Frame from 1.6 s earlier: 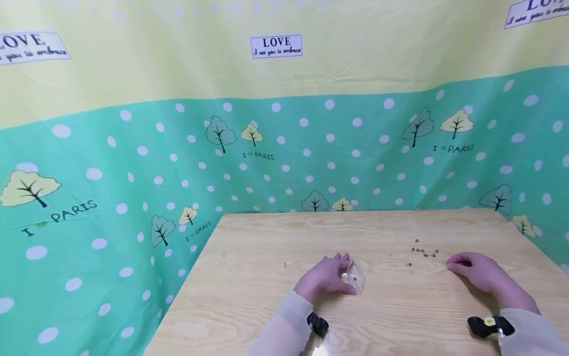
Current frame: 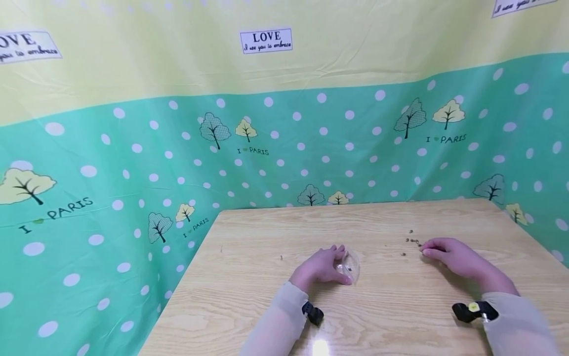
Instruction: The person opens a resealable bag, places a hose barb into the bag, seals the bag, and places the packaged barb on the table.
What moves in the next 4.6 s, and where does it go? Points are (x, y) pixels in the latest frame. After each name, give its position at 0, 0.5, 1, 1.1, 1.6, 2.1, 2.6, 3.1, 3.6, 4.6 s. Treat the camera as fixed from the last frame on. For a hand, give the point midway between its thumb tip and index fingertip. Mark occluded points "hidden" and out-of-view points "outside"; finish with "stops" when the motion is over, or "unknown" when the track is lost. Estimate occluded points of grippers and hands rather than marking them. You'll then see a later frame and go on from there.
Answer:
small metal hose barb: (421, 250) (408, 252) (392, 258) (389, 259) (377, 260) (362, 259) (355, 255) (353, 255) (351, 253) hidden
right hand: (422, 252) (408, 255) (393, 260) (390, 261) (377, 261) (363, 260) (355, 256) (353, 255) (353, 254) (400, 235)

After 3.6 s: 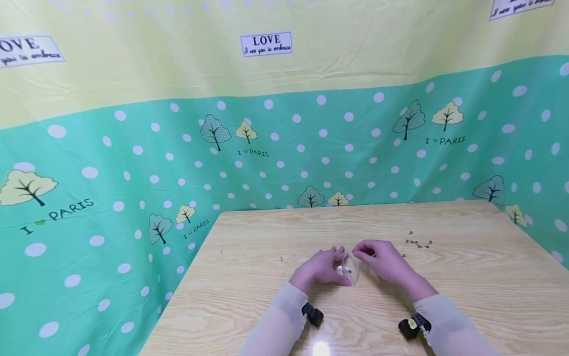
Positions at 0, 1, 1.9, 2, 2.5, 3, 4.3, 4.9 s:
right hand: (352, 255) (399, 236) (411, 245) (411, 247) (408, 256) stops

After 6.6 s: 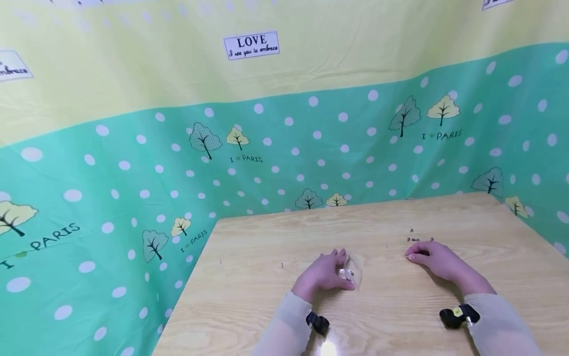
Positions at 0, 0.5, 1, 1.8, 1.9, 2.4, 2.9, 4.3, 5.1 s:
small metal hose barb: (406, 256) (407, 256) (407, 256) (406, 255) (402, 255) (364, 260) (353, 258) hidden hidden
right hand: (408, 258) (408, 257) (409, 257) (406, 257) (401, 256) (364, 262) (355, 261) (421, 242) (434, 241)

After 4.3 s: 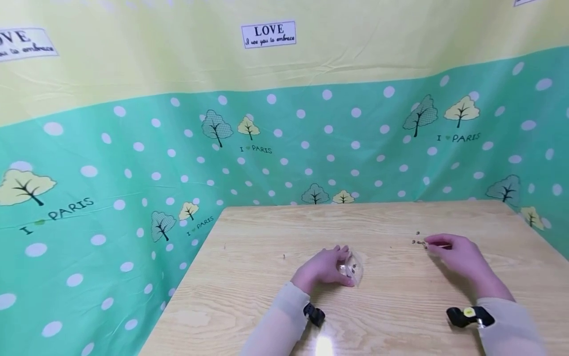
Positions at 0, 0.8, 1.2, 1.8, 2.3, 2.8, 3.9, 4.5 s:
right hand: (426, 245) (441, 246) (441, 247) (444, 248) (449, 253) (450, 255) (451, 259) (440, 252)

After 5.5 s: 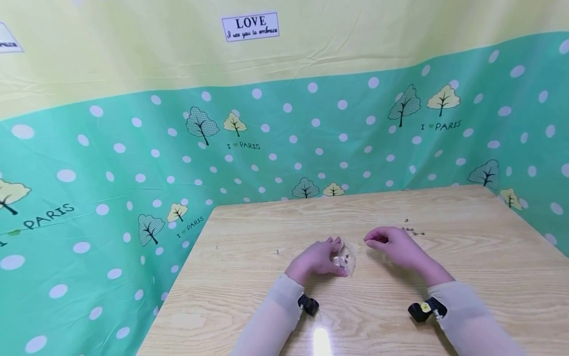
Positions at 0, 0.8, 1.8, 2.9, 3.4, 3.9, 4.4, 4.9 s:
small metal hose barb: (365, 241) (349, 249) hidden hidden hidden hidden hidden hidden
right hand: (364, 244) (349, 252) (357, 246) (427, 236) stops

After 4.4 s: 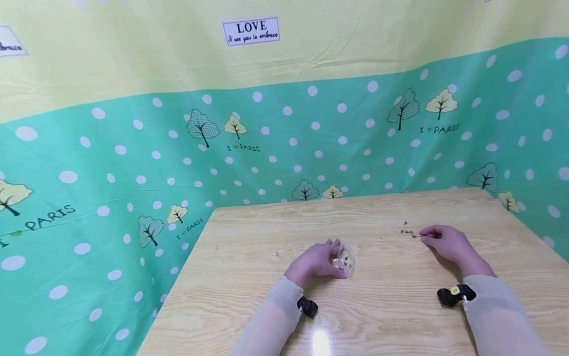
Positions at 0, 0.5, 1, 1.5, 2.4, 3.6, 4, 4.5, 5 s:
small metal hose barb: (421, 235) (420, 236) (422, 236) (411, 229) (378, 238) (356, 250) (348, 251) hidden hidden
right hand: (424, 237) (425, 239) (425, 237) (414, 230) (377, 241) (355, 253) (349, 254) (349, 253) (356, 249)

